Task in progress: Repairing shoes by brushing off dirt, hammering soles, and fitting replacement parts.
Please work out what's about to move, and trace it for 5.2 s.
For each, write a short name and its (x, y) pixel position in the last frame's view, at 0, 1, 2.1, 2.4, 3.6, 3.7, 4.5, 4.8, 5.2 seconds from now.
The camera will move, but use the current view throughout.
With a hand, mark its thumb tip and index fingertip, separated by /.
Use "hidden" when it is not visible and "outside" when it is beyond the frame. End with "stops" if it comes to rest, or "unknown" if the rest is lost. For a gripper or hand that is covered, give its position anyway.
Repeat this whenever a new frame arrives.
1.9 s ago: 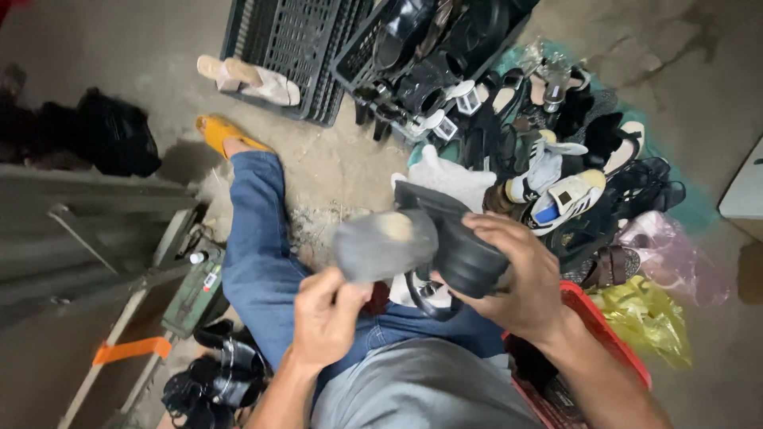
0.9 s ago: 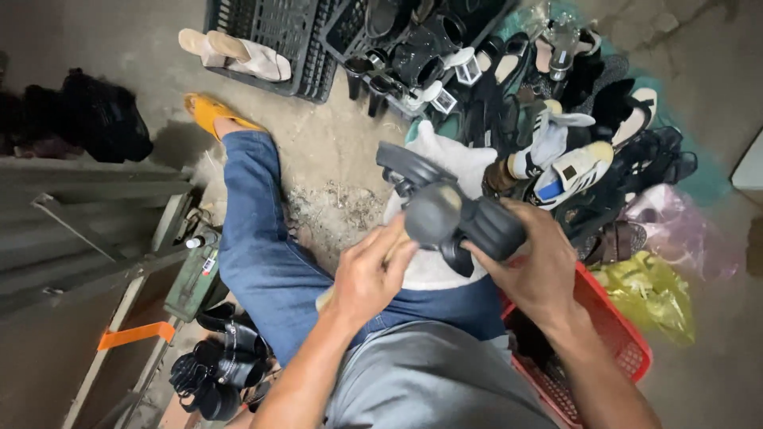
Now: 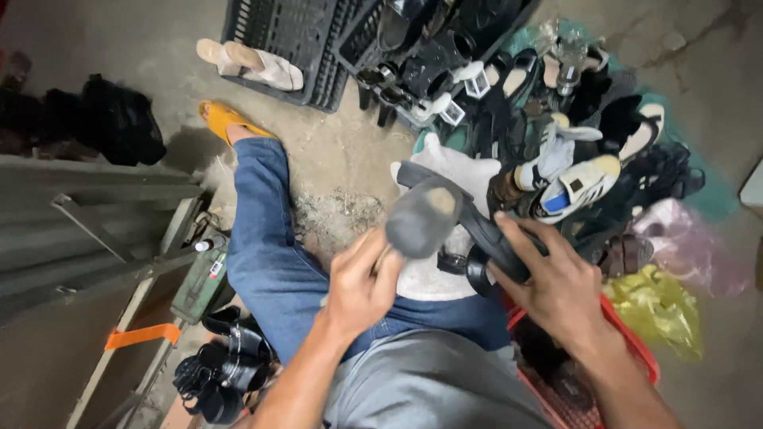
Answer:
rubber mallet with wooden handle: (421, 220) (407, 193) (382, 181) (422, 213) (403, 193) (392, 193) (421, 168) (420, 164) (429, 174)
black strappy platform sandal: (475, 226) (490, 232) (482, 227) (494, 220) (480, 237) (481, 235) (490, 215) (483, 211) (461, 210)
left hand: (393, 248)/(403, 241) (397, 221)/(402, 235) (380, 210)/(393, 205) (409, 240)/(415, 243) (391, 221)/(382, 236) (382, 224)/(379, 242) (405, 204)/(404, 183) (405, 198)/(403, 213) (415, 204)/(423, 197)
right hand: (492, 258)/(497, 220) (525, 279)/(531, 230) (503, 263)/(493, 257) (517, 245)/(487, 251) (504, 282)/(506, 284) (506, 281)/(508, 281) (540, 235)/(551, 198) (527, 230)/(532, 198) (482, 217)/(494, 190)

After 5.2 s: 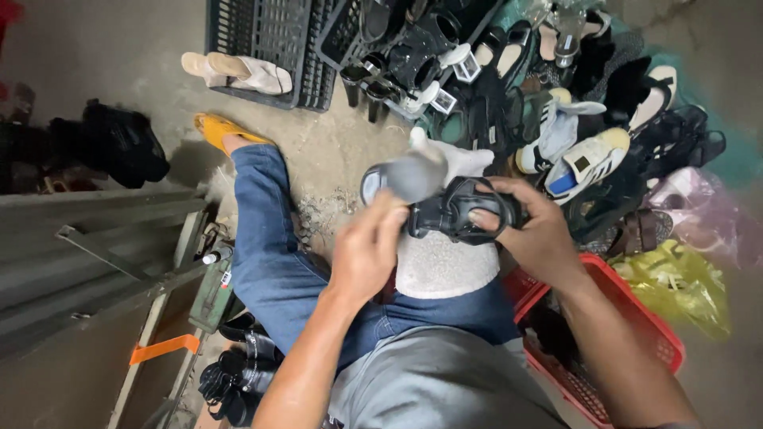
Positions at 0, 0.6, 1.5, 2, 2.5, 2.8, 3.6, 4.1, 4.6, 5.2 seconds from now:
rubber mallet with wooden handle: (411, 179) (405, 190) (407, 216) (404, 207) (416, 211) (433, 231) (430, 254) (394, 237) (398, 210) (402, 231)
black strappy platform sandal: (451, 211) (447, 212) (462, 209) (444, 208) (377, 189) (394, 190) (409, 185) (430, 182) (426, 184) (428, 178)
left hand: (399, 211)/(408, 202) (390, 225)/(386, 201) (387, 250)/(392, 264) (389, 243)/(387, 216) (398, 246)/(399, 217) (405, 262)/(410, 238) (404, 279)/(403, 252) (377, 270)/(386, 269) (385, 243)/(388, 220) (382, 261)/(386, 278)
right hand: (473, 217)/(484, 188) (463, 253)/(488, 175) (449, 239)/(459, 180) (435, 237)/(436, 181) (431, 238)/(440, 179) (435, 226)/(446, 174) (438, 225)/(461, 179) (457, 234)/(489, 187) (453, 254)/(467, 185) (451, 201)/(457, 169)

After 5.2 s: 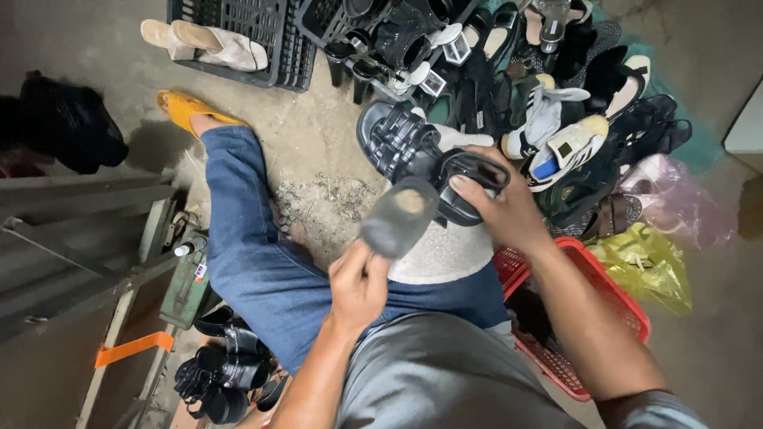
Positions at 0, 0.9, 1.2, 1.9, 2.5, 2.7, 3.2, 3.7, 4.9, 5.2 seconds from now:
rubber mallet with wooden handle: (399, 218) (420, 214) (395, 208) (441, 238) (418, 232) (381, 207) (408, 215) (362, 197) (401, 195) (403, 193)
black strappy platform sandal: (427, 162) (427, 157) (438, 163) (421, 175) (453, 202) (451, 205) (464, 213) (452, 197) (500, 226) (510, 225)
left hand: (380, 250)/(383, 267) (406, 241)/(403, 221) (381, 245)/(379, 221) (410, 269)/(411, 238) (381, 257)/(391, 232) (366, 243)/(366, 224) (393, 250)/(385, 218) (355, 232)/(371, 253) (378, 237)/(389, 253) (389, 233)/(401, 236)
right hand: (452, 187)/(457, 154) (466, 176)/(464, 157) (468, 209)/(487, 173) (471, 222)/(483, 185) (476, 246)/(495, 199) (492, 252)/(514, 208) (471, 263)/(477, 177) (450, 208)/(452, 167) (528, 254)/(557, 218) (539, 260)/(566, 214)

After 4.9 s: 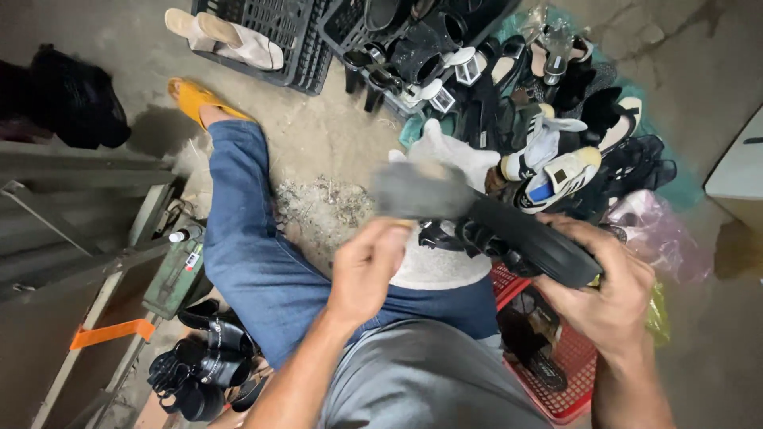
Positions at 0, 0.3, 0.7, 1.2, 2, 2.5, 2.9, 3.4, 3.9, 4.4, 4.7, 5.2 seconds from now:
rubber mallet with wooden handle: (420, 193) (419, 195) (310, 176) (296, 167) (307, 174) stops
black strappy platform sandal: (507, 235) (515, 235) (472, 188) (382, 180) (391, 178) (397, 180) (395, 184) (409, 179) (383, 178) (451, 175) (434, 195) (413, 180)
yellow shoe brush: hidden hidden hidden hidden (240, 310) (240, 310) (240, 310) (240, 310) (252, 313) (254, 313) (210, 304) (447, 236)
left hand: (391, 233)/(399, 250) (399, 232)/(410, 237) (311, 208)/(313, 195) (300, 192)/(295, 185) (247, 196)/(236, 184) (244, 249)/(258, 248) (317, 260)/(313, 272) (334, 268)/(336, 269) (276, 323)/(260, 325) (278, 325)/(245, 327) (223, 318)/(207, 319) (448, 269)/(428, 220)
right hand: (531, 264)/(562, 231) (540, 270)/(569, 228) (505, 223)/(545, 195) (409, 198)/(418, 176) (419, 193)/(423, 168) (422, 192)/(428, 172) (415, 197)/(422, 175) (424, 194)/(438, 170) (405, 193)/(414, 172) (476, 207)/(501, 180) (465, 232)/(473, 194) (455, 230)/(454, 190)

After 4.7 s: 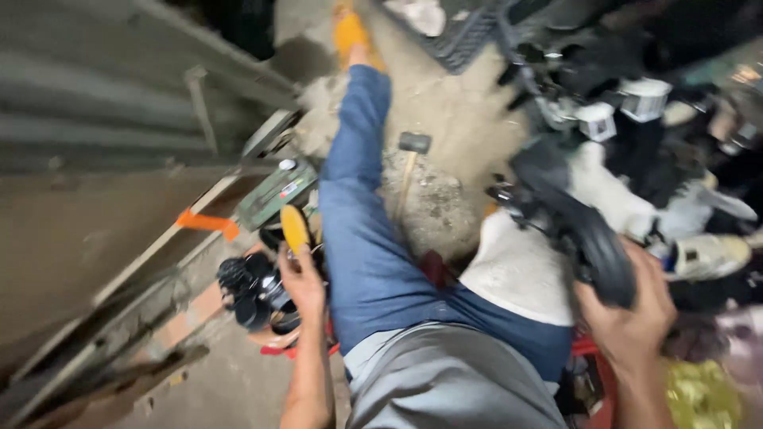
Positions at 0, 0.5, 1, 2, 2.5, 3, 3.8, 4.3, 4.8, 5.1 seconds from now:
black strappy platform sandal: (570, 224) (561, 201) (585, 247) (607, 255) (611, 270) (623, 272) (585, 204) (582, 244) (577, 231) (580, 252)
yellow shoe brush: (294, 231) (585, 275) (538, 218) (541, 188) (568, 234) (560, 229) (569, 233) (560, 225) (541, 218) (560, 235)
left hand: (302, 249)/(286, 243) (568, 308)/(570, 250) (524, 250)/(518, 205) (524, 223)/(512, 169) (548, 266)/(559, 213) (545, 260)/(547, 203) (562, 266)/(569, 208) (558, 258)/(557, 202) (544, 246)/(538, 195) (562, 259)/(558, 206)
right hand: (587, 276)/(619, 241) (581, 269)/(605, 230) (589, 298)/(627, 259) (621, 314)/(663, 285) (606, 311)/(647, 285) (617, 336)/(694, 267) (542, 244)/(606, 192) (545, 243)/(603, 196) (547, 238)/(599, 193) (549, 240)/(612, 198)

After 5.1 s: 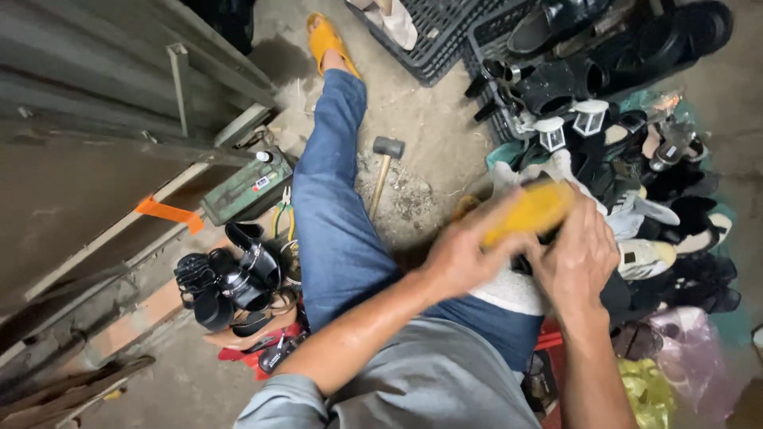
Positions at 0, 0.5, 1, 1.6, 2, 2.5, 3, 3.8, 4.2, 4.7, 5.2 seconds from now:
black strappy platform sandal: (542, 236) (541, 218) (607, 201) (591, 251) (610, 284) (607, 289) (586, 242) (587, 266) (593, 286) (581, 274) (589, 265)
yellow shoe brush: (528, 213) (510, 193) (607, 248) (612, 312) (588, 254) (584, 257) (593, 275) (540, 199) (574, 260) (540, 209) (531, 192)
left hand: (529, 237)/(526, 189) (504, 218)/(494, 170) (565, 285)/(571, 211) (574, 341)/(589, 289) (564, 291)/(574, 229) (564, 291)/(573, 232) (569, 304)/(585, 255) (530, 227)/(528, 176) (555, 290)/(572, 235) (526, 245)/(525, 193) (521, 228)/(515, 174)
right hand: (515, 227)/(569, 187) (521, 223)/(569, 188) (541, 280)/(657, 218) (604, 325)/(680, 301) (599, 322)/(677, 301) (596, 321)/(675, 304) (592, 316)/(664, 292) (582, 312)/(646, 287) (584, 312)/(650, 286) (578, 318)/(639, 296) (597, 326)/(649, 283)

